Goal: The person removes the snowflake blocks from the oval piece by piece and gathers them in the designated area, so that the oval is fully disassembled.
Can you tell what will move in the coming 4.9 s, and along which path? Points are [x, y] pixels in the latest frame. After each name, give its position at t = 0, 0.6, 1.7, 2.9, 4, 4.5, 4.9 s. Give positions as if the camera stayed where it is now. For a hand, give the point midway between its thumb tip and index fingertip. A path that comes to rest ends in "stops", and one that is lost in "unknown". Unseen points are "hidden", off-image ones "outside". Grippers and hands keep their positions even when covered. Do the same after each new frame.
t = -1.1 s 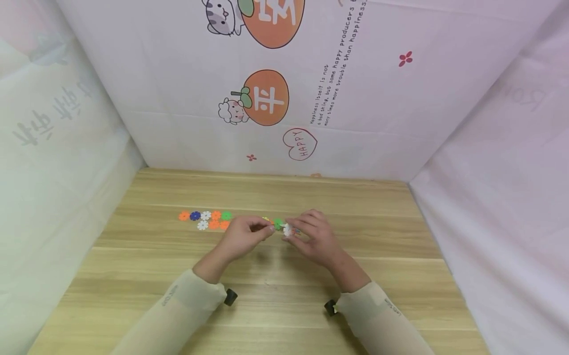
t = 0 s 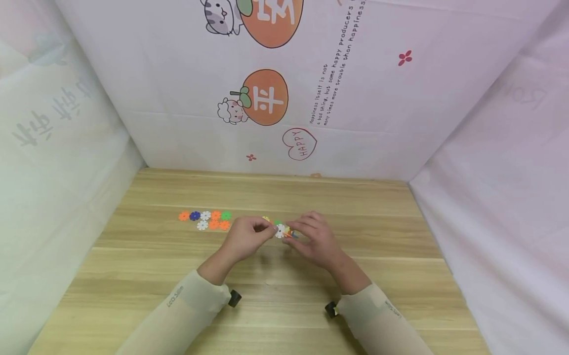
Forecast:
white snowflake block: [281, 231] [278, 230] [214, 208] [193, 222] stops
orange snowflake block: [289, 234] [288, 233] [303, 229] stops
left hand: [282, 231] [279, 230] [217, 209] [192, 221] [192, 225] [192, 224] [198, 218]
right hand: [290, 235] [294, 237] [308, 232] stops

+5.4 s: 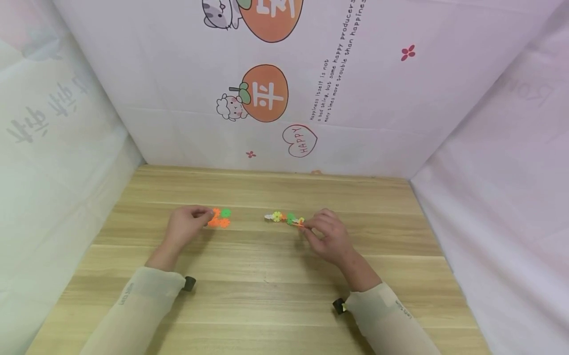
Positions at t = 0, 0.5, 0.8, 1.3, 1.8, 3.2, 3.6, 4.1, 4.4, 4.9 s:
chain of interlocked snowflake blocks: [287, 219] [287, 220] [287, 220] [284, 221] [285, 223] [292, 231] stops
orange snowflake block: [300, 226] [299, 227] [299, 226] [296, 227] [293, 228] [285, 229] [284, 230] [283, 229] stops
left hand: [218, 213] [234, 213] [243, 215] [260, 220] [281, 227] [287, 230] [286, 231] [284, 230] stops
right hand: [307, 229] [306, 228] [305, 228] [303, 228] [299, 231] [290, 233] stops

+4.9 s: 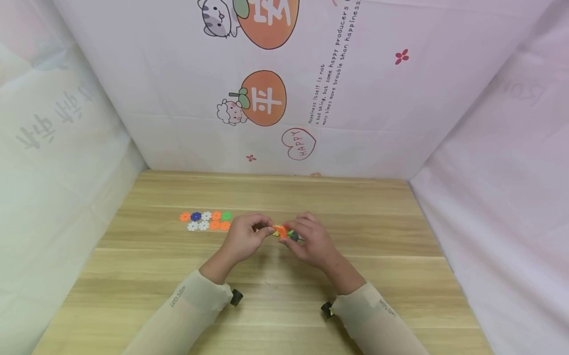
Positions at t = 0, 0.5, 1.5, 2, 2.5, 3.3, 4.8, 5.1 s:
orange snowflake block: [279, 229] [258, 221] [220, 206] [205, 209] [191, 214] [181, 225] hidden hidden
orange snowflake block: [284, 235] [287, 232] [300, 230] stops
right hand: [287, 234] [292, 234] [302, 232] stops

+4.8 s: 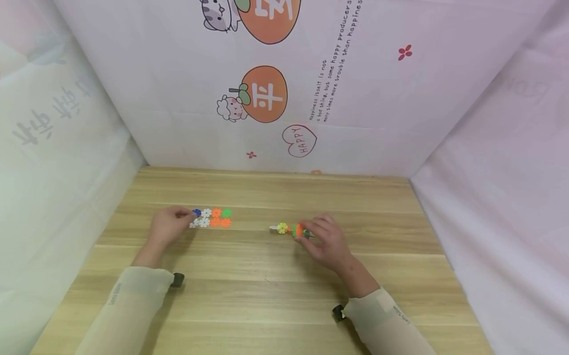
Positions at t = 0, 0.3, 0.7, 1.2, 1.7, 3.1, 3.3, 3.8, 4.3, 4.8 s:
orange snowflake block: [300, 231] [298, 231] [293, 232] [289, 232] [283, 233] [278, 234] [278, 234] [249, 215] [233, 217] [226, 224]
left hand: [199, 215] [216, 214] [238, 218] [257, 224] [280, 232] [280, 236] [280, 237] [253, 219] [238, 217] [229, 223]
right hand: [302, 232] [301, 232] [296, 233] [291, 234] [286, 236] [289, 237] [289, 238] [304, 234] stops

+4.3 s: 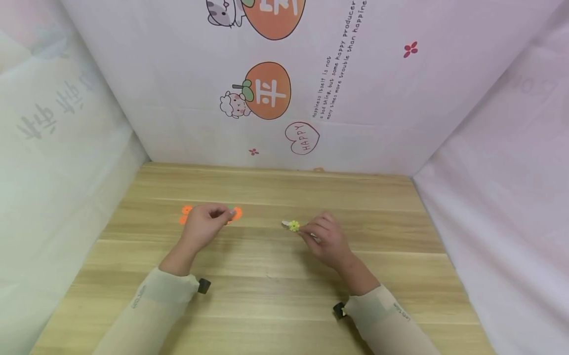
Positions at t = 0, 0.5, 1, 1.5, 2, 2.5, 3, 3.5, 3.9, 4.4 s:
orange snowflake block: [236, 214] [229, 221] [227, 228] stops
left hand: [241, 215] [232, 220] [229, 226] [228, 229] [228, 229] [229, 227] [247, 225] [270, 229] [287, 233] [293, 235]

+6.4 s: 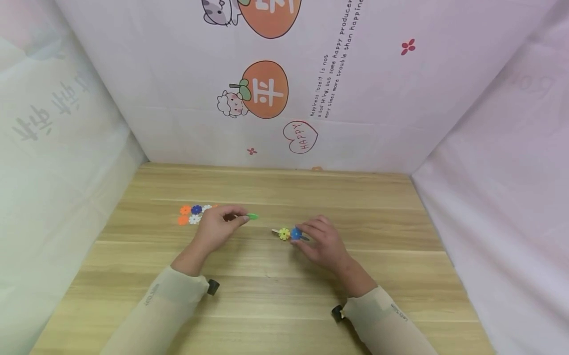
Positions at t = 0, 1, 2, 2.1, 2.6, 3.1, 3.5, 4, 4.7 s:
green snowflake block: [252, 216] [228, 217] [216, 227] stops
left hand: [253, 218] [228, 220] [215, 227] [215, 227] [215, 228] [214, 228] [220, 228] [246, 231] [271, 234]

